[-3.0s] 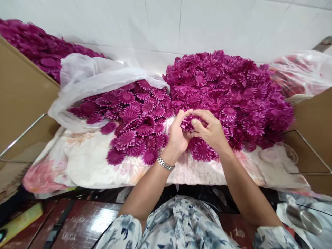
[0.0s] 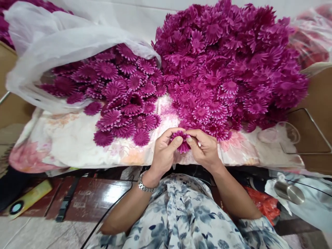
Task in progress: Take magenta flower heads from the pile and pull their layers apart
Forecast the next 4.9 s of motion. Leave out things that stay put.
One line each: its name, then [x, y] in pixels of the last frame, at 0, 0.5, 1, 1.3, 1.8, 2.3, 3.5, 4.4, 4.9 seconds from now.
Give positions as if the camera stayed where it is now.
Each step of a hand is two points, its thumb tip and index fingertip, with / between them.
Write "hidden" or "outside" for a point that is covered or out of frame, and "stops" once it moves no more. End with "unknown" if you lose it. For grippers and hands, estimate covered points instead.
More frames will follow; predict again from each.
magenta flower head (stack of petal layers): [181, 141] [176, 143] [177, 148] [174, 146] [173, 147] [175, 148] [174, 144] [174, 139] [172, 142]
left hand: [183, 137]/[184, 131] [185, 147]/[181, 135] [172, 142]/[177, 137] [180, 147]/[178, 141] [177, 160]/[181, 148] [177, 146]/[179, 148] [173, 141]/[177, 136] [173, 137]/[176, 129] [173, 140]/[175, 132]
right hand: [188, 137]/[183, 135] [184, 143]/[184, 140] [185, 148]/[182, 141] [185, 144]/[183, 139] [176, 149]/[176, 145] [181, 143]/[178, 145] [203, 119]/[206, 109] [185, 135]/[185, 127] [206, 118]/[205, 116]

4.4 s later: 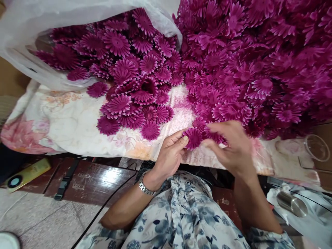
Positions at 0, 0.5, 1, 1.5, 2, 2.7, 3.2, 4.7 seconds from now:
right hand: [205, 136]/[208, 127] [234, 120]/[233, 118] [196, 140]/[193, 143] [201, 136]/[199, 139] [190, 141]/[191, 142] [194, 141]/[194, 139] [244, 115]/[256, 100] [201, 138]/[200, 130]

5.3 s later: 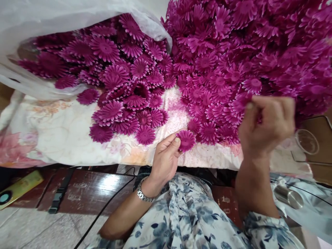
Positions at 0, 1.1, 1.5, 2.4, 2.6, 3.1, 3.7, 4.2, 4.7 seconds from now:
magenta flower head (stack of petal layers): [185, 140] [179, 132] [180, 137] [176, 138] [177, 134] [180, 132] [178, 132] [177, 128] [185, 132]
left hand: [184, 136]/[186, 131] [176, 128]/[178, 126] [185, 133]/[186, 125] [181, 134]/[181, 127] [179, 129]/[180, 120] [186, 131]/[187, 120] [185, 132]/[189, 127] [184, 128]/[180, 120] [190, 131]/[191, 121]
right hand: [246, 108]/[248, 99] [216, 109]/[222, 96] [185, 134]/[183, 139] [223, 107]/[222, 108] [234, 96]/[236, 92] [188, 129]/[186, 133] [188, 129]/[186, 134] [240, 93]/[244, 82] [189, 130]/[188, 134]

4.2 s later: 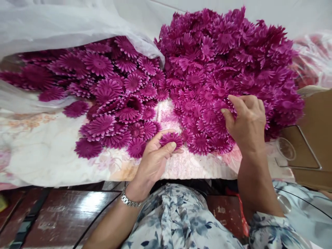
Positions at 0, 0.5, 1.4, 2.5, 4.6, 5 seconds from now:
magenta flower head (stack of petal layers): [171, 141] [178, 145] [181, 146] [179, 148] stops
left hand: [177, 141]/[174, 133] [183, 144]/[185, 134] [182, 146]/[185, 143] [180, 146]/[179, 150] [177, 147]/[179, 145] [177, 148]/[178, 144]
right hand: [227, 108]/[230, 98] [182, 142]/[181, 146] [189, 138]/[188, 142] [185, 143]/[182, 144] [165, 172]/[164, 167] [197, 196]/[191, 196]

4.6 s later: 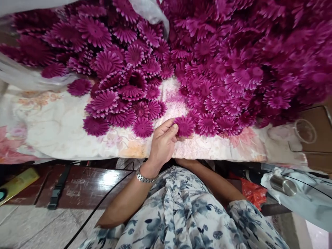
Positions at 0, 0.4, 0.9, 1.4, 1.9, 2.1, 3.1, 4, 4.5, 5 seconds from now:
magenta flower head (stack of petal layers): [184, 127] [185, 127] [184, 127] [183, 124] [188, 125] [199, 127] [203, 134] [195, 137] [200, 140] [200, 144]
thin magenta flower piece: hidden [200, 176] [256, 133] [243, 123] [242, 122] [237, 121] [216, 122] [199, 121] [210, 123] [211, 124]
left hand: [182, 124]/[184, 123] [183, 125]/[183, 123] [182, 125]/[182, 124] [182, 120]/[181, 115] [189, 128]/[192, 125] [193, 127]/[196, 123] [208, 119]/[208, 122] [205, 122]/[201, 122] [211, 124]/[206, 125] [213, 127]/[207, 124]
right hand: [170, 154]/[169, 149] [201, 175]/[195, 175] [259, 124]/[255, 127] [246, 112]/[246, 120] [251, 109]/[257, 129] [247, 110]/[253, 131] [222, 121]/[225, 115] [271, 81]/[268, 71] [209, 122]/[211, 124] [215, 121]/[223, 134]

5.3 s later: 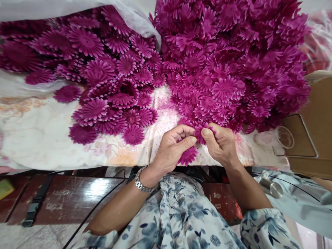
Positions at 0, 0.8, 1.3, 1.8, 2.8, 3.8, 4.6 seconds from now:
magenta flower head (stack of petal layers): [188, 154] [186, 154] [187, 155] [188, 156] [182, 150] [177, 132] [176, 133]
thin magenta flower piece: [201, 134] [194, 134] [196, 136] [198, 137] [193, 135] hidden hidden
left hand: [201, 138]/[196, 134] [195, 137]/[193, 138] [199, 139]/[194, 139] [199, 139]/[194, 141] [191, 135]/[190, 134] [182, 135]/[179, 121] [179, 133]/[175, 119]
right hand: [202, 129]/[215, 144] [196, 137]/[198, 134] [200, 135]/[200, 137] [205, 132]/[205, 137] [196, 131]/[191, 132] [181, 141]/[179, 136] [269, 139]/[273, 135]

